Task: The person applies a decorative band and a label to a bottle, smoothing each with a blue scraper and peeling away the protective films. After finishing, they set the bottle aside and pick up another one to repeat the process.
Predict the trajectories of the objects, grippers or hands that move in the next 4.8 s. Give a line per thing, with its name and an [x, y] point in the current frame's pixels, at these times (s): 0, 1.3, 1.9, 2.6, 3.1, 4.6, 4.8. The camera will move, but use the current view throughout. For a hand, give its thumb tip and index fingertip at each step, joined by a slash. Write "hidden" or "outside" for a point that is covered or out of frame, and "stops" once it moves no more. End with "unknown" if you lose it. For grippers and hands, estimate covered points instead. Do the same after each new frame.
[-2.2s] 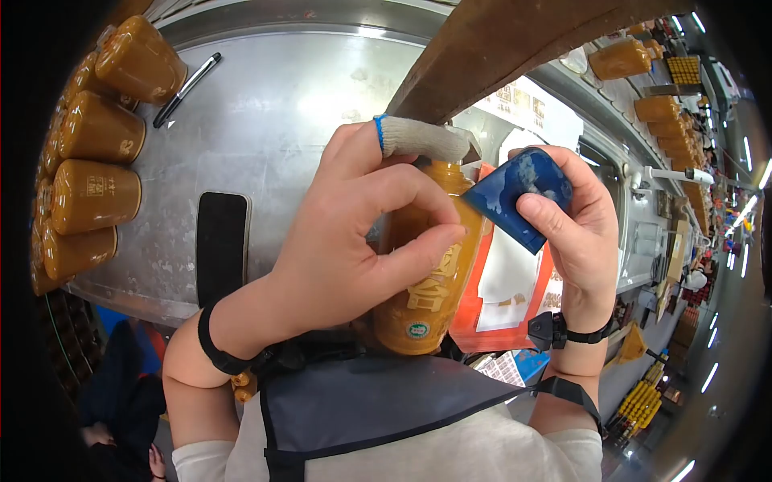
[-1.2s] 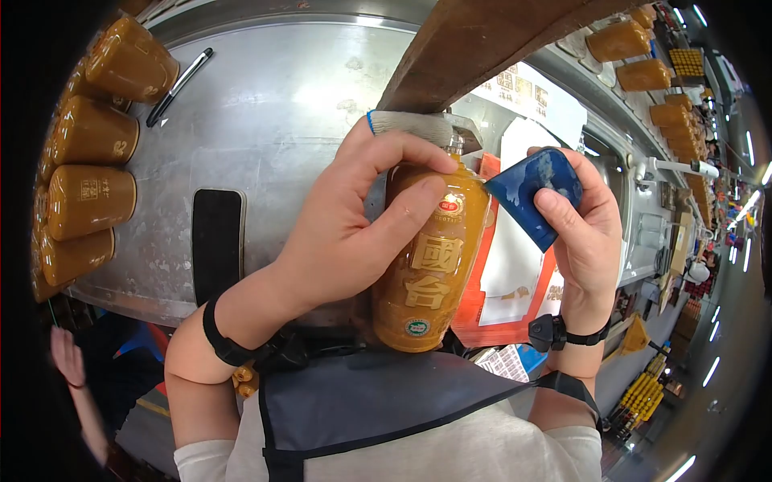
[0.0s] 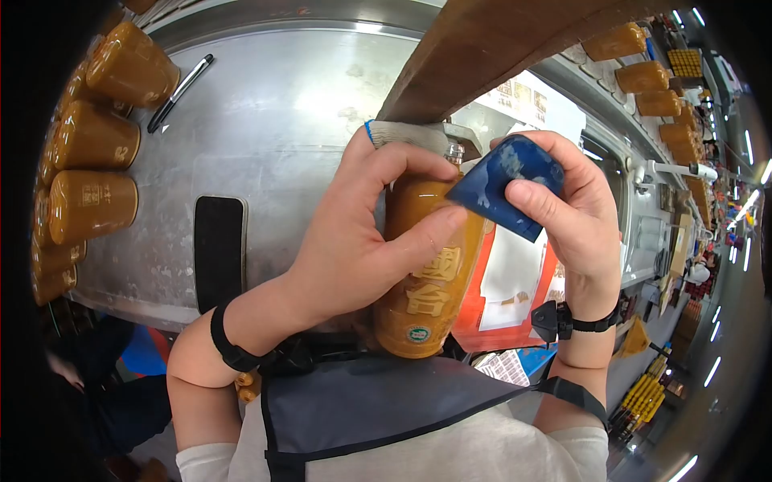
blue scraper: [509, 184] [528, 197] [530, 197] [534, 200] [533, 203] [530, 225] [529, 224]
left hand: [440, 217]/[442, 175] [433, 226]/[447, 174] [449, 233]/[453, 174] [440, 216]/[450, 174] [433, 241]/[435, 163] [396, 220]/[407, 158] [408, 234]/[415, 160]
right hand: [507, 191]/[503, 144] [530, 195]/[527, 156] [534, 196]/[533, 156] [537, 197]/[535, 159] [536, 201]/[536, 161] [533, 220]/[535, 184] [524, 226]/[537, 184]

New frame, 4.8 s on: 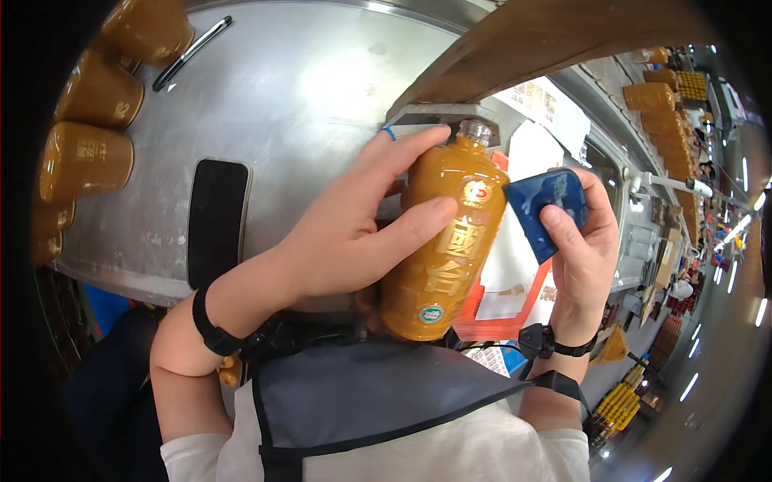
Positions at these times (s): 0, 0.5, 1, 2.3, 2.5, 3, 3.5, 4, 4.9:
blue scraper: [546, 211] [540, 215] [535, 196] [526, 266] [523, 262] [520, 262] stops
left hand: [434, 207]/[444, 137] [448, 215]/[473, 155] [457, 206]/[483, 164] [439, 240]/[432, 232] [438, 236]/[431, 228] [422, 224]/[416, 199] [438, 246]/[429, 217] [435, 232]/[429, 220] [437, 240]/[447, 142]
right hand: [542, 212]/[556, 175] [536, 217]/[548, 176] [531, 203]/[536, 157] [481, 232]/[489, 221] [478, 230]/[487, 219] [480, 220]/[492, 214] [476, 227]/[487, 218] [475, 220]/[489, 213] [479, 215]/[496, 209]

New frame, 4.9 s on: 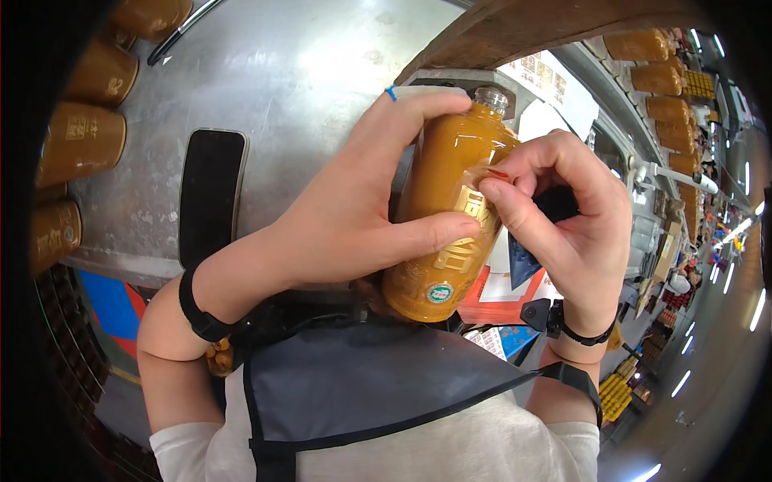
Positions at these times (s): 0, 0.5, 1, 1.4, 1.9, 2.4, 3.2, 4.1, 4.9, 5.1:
amber bottle with gold characters: [451, 212] [466, 209] [472, 214] [470, 214] [471, 214] [470, 210] [467, 218] [450, 231] [443, 214] [446, 211]
blue scraper: [534, 237] [541, 235] [541, 266] [521, 261] [527, 258] [532, 256] [533, 267] [522, 263] hidden hidden
clear decal label with gold characters: [464, 229] [471, 225] [468, 227] [465, 226] [468, 227] [468, 225] [469, 229] [458, 235] [453, 204] [454, 202]
left hand: [449, 212]/[464, 107] [465, 221]/[487, 109] [479, 209]/[475, 109] [467, 218]/[485, 108] [455, 218]/[482, 105] [467, 226]/[484, 105] [455, 218]/[481, 101] [471, 227]/[477, 114] [462, 214]/[469, 98] [466, 219]/[478, 102]
right hand: [495, 187]/[515, 180] [510, 174]/[526, 169] [527, 202]/[532, 185] [489, 219]/[531, 183] [500, 206]/[534, 179] [493, 216]/[531, 179] [494, 218]/[528, 181] [493, 218]/[524, 188] [484, 178]/[508, 160] [484, 171]/[509, 156]

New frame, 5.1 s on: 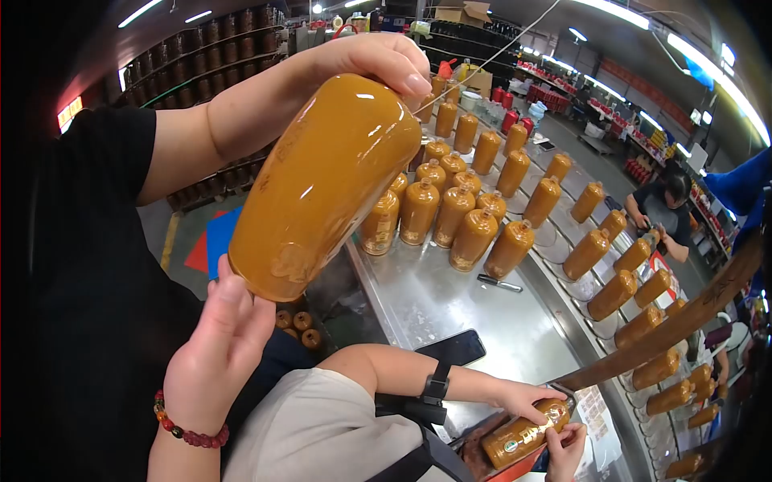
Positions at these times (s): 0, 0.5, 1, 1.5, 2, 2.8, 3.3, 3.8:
amber bottle with gold characters: [526, 434] [526, 431] [494, 404] [461, 361] [443, 336] [423, 309] [406, 284] [393, 261]
clear decal label with gold characters: [532, 431] [532, 430] [501, 405] [467, 366] [449, 341] [428, 314] [410, 286] [397, 262]
left hand: [541, 425]/[567, 397] [537, 422]/[562, 397] [506, 393]/[539, 370] [474, 350]/[512, 333] [454, 327]/[495, 310] [433, 292]/[472, 280] [422, 270]/[458, 263] [414, 246]/[446, 243]
right hand: [548, 431]/[562, 428] [548, 431]/[561, 427] [522, 403]/[537, 401] [485, 366]/[505, 365] [465, 343]/[485, 343] [445, 315]/[465, 315] [423, 278]/[442, 279] [409, 253]/[427, 255]

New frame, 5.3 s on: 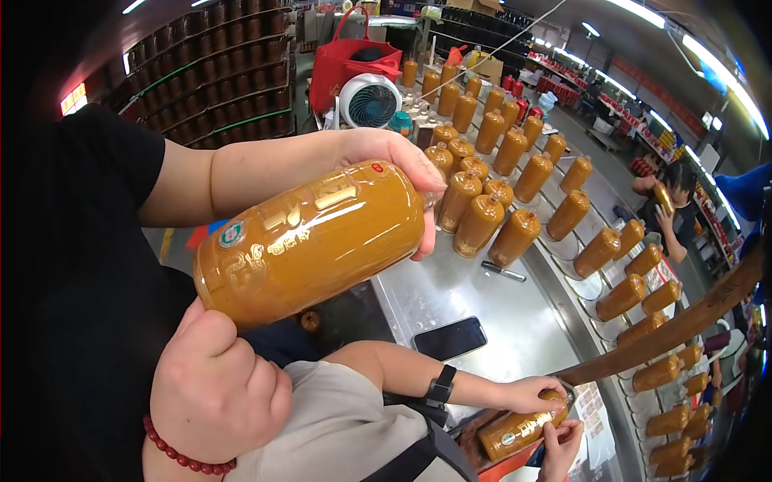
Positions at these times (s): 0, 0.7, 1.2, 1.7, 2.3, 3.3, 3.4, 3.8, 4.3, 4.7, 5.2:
amber bottle with gold characters: [522, 428] [523, 402] [523, 402] [521, 400] [514, 407] [521, 402] stops
blue scraper: hidden [548, 432] [546, 428] [545, 423] [546, 422] [542, 424] [542, 423] [542, 424] [562, 414] [565, 408] [547, 416]
clear decal label with gold characters: [528, 427] [526, 402] [526, 401] [525, 401] [521, 408] [522, 402] [525, 401] stops
left hand: [557, 397]/[561, 390] [546, 386]/[557, 377] [549, 382]/[557, 376] [550, 375]/[554, 375] [547, 381]/[549, 377] [544, 392]/[555, 380] [550, 390]/[556, 379] [548, 375]/[555, 374] [543, 388]/[555, 377] [550, 371]/[557, 374] [547, 374]/[558, 370]
right hand: [544, 427]/[558, 424] [557, 400]/[564, 398] [550, 396]/[559, 387] [552, 389]/[558, 384] [563, 391]/[559, 387] [559, 392]/[557, 386] [559, 391]/[557, 386] [560, 391]/[557, 386] [581, 389]/[568, 385] [582, 387]/[570, 382] [554, 387]/[561, 383]

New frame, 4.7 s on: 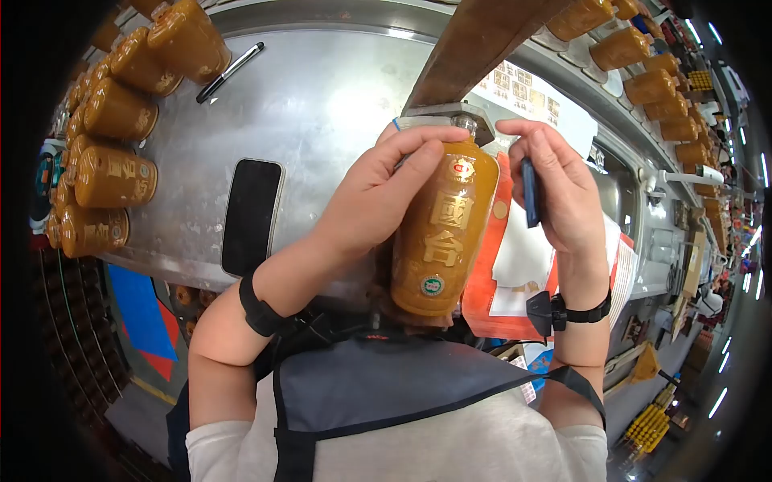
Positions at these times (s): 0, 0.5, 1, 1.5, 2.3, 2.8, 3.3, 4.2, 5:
blue scraper: [530, 190] [509, 228] [513, 224] [509, 236] [524, 231] [516, 220] [513, 219] [523, 177] [527, 166]
left hand: [441, 152]/[462, 137] [441, 163]/[457, 130] [441, 180]/[445, 121] [454, 183]/[451, 120] [449, 194]/[450, 124] [446, 165]/[458, 133] [454, 142]/[467, 133] [463, 184]/[466, 136] [456, 181]/[464, 139]
right hand: [532, 132]/[500, 132] [478, 172]/[484, 144] [476, 169]/[478, 144] [469, 195]/[478, 143] [481, 187]/[479, 146] [480, 158]/[478, 143] [479, 160]/[477, 145] [537, 134]/[507, 127] [530, 146]/[522, 122]

